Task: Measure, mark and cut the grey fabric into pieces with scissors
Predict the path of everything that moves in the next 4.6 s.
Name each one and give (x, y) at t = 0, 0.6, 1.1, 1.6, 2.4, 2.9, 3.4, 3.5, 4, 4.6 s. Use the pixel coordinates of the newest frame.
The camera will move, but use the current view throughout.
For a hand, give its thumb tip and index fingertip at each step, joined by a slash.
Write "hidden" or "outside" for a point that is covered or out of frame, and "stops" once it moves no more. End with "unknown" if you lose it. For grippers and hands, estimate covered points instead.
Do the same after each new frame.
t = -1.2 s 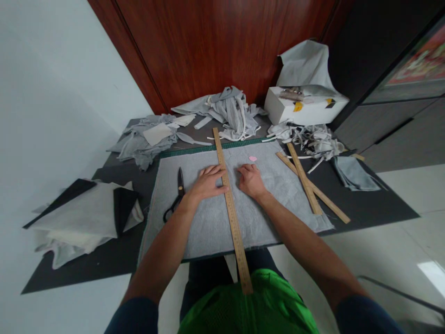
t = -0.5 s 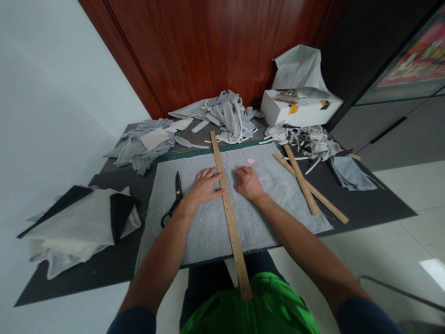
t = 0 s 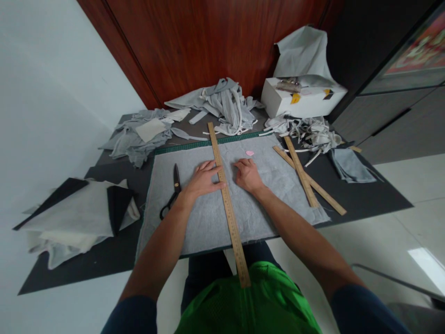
right hand: (239, 172)/(232, 167) (239, 172)/(232, 166) (240, 172)/(233, 166) (239, 172)/(232, 166) (239, 173)/(232, 166) (239, 171)/(233, 166) (241, 175)/(236, 175) (242, 183)/(239, 185) (252, 247)/(247, 235) (249, 234)/(247, 238)

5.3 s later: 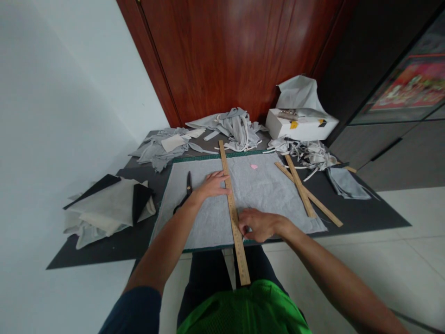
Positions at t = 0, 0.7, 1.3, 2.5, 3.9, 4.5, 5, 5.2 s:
pink tailor's chalk: (254, 167) (254, 167) (254, 167) (254, 167) (253, 167) (230, 159) stops
right hand: (248, 238)/(246, 240) (249, 238)/(247, 240) (249, 239)/(247, 240) (238, 230)/(240, 225) (252, 166)/(255, 167) (229, 159)/(230, 159) stops

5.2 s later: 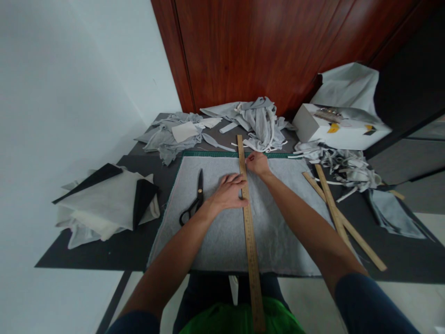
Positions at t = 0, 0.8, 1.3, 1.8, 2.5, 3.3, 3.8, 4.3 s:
pink tailor's chalk: (247, 160) (248, 163) (250, 174) (249, 173) (252, 195) (255, 209) (253, 212) (261, 233)
left hand: (247, 202)/(249, 186) (247, 202)/(248, 185) (246, 201)/(249, 184) (246, 201)/(248, 183) (246, 201)/(249, 184) (250, 221)/(251, 200) (250, 217)/(248, 216) (255, 247)/(252, 223)
right hand: (248, 160)/(247, 161) (248, 162)/(248, 163) (251, 173)/(250, 173) (250, 171)/(249, 171) (253, 193)/(252, 193) (256, 205)/(254, 204) (257, 206)/(255, 205) (260, 227)/(259, 225)

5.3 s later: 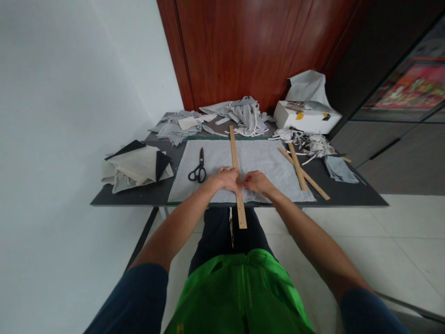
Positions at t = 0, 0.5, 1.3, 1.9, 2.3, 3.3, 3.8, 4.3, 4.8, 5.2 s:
pink tailor's chalk: (243, 184) (243, 193) (244, 195) (250, 174) (248, 168) stops
left hand: (241, 196)/(239, 179) (239, 196)/(240, 177) (239, 196)/(239, 177) (236, 174)/(237, 177) (236, 159)/(231, 158) (226, 156)/(223, 151) stops
right hand: (245, 185)/(244, 185) (243, 194)/(244, 194) (245, 199)/(245, 199) (249, 174)/(250, 174) (249, 168)/(249, 168) (263, 163)/(261, 157) stops

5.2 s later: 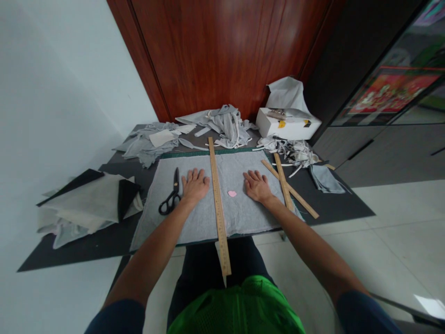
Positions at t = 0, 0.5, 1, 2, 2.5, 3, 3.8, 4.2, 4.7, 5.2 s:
long wooden ruler: (218, 203) (218, 203) (220, 203) (220, 200) (264, 198) (284, 195) (287, 193) (289, 192) stops
short wooden ruler: (284, 182) (289, 175) (294, 173) stops
short wooden ruler: (290, 188) (302, 185) (304, 182) stops
left hand: (206, 178)/(202, 171) (206, 178)/(202, 171) (218, 176)/(212, 174) (221, 173)/(214, 172) (256, 174)/(252, 175) (275, 173)/(271, 177) (277, 181)/(270, 167) stops
right hand: (247, 182)/(244, 174) (268, 176)/(266, 171) (267, 175)/(265, 169) (269, 175)/(267, 174) (270, 174)/(267, 173) (272, 175)/(269, 173) (278, 174)/(271, 173) stops

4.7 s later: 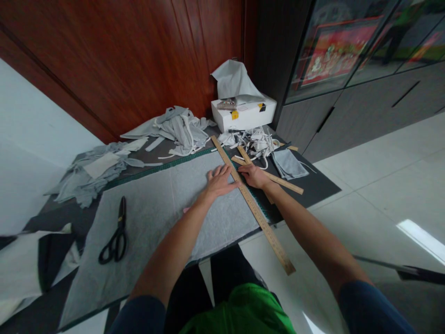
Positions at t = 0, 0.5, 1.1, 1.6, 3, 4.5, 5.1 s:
pink tailor's chalk: (186, 211) (186, 211) (186, 211) (186, 211) (186, 211) (234, 174) (243, 164)
left hand: (241, 182)/(233, 166) (239, 182)/(232, 167) (238, 182)/(231, 168) (238, 182)/(232, 167) (202, 189)/(204, 189) (234, 178)/(232, 170) (236, 177)/(229, 162)
right hand: (243, 173)/(234, 173) (241, 175)/(233, 173) (239, 176)/(233, 175) (240, 175)/(233, 174) (232, 173)/(225, 172) (231, 175)/(233, 176) (242, 163)/(242, 165)

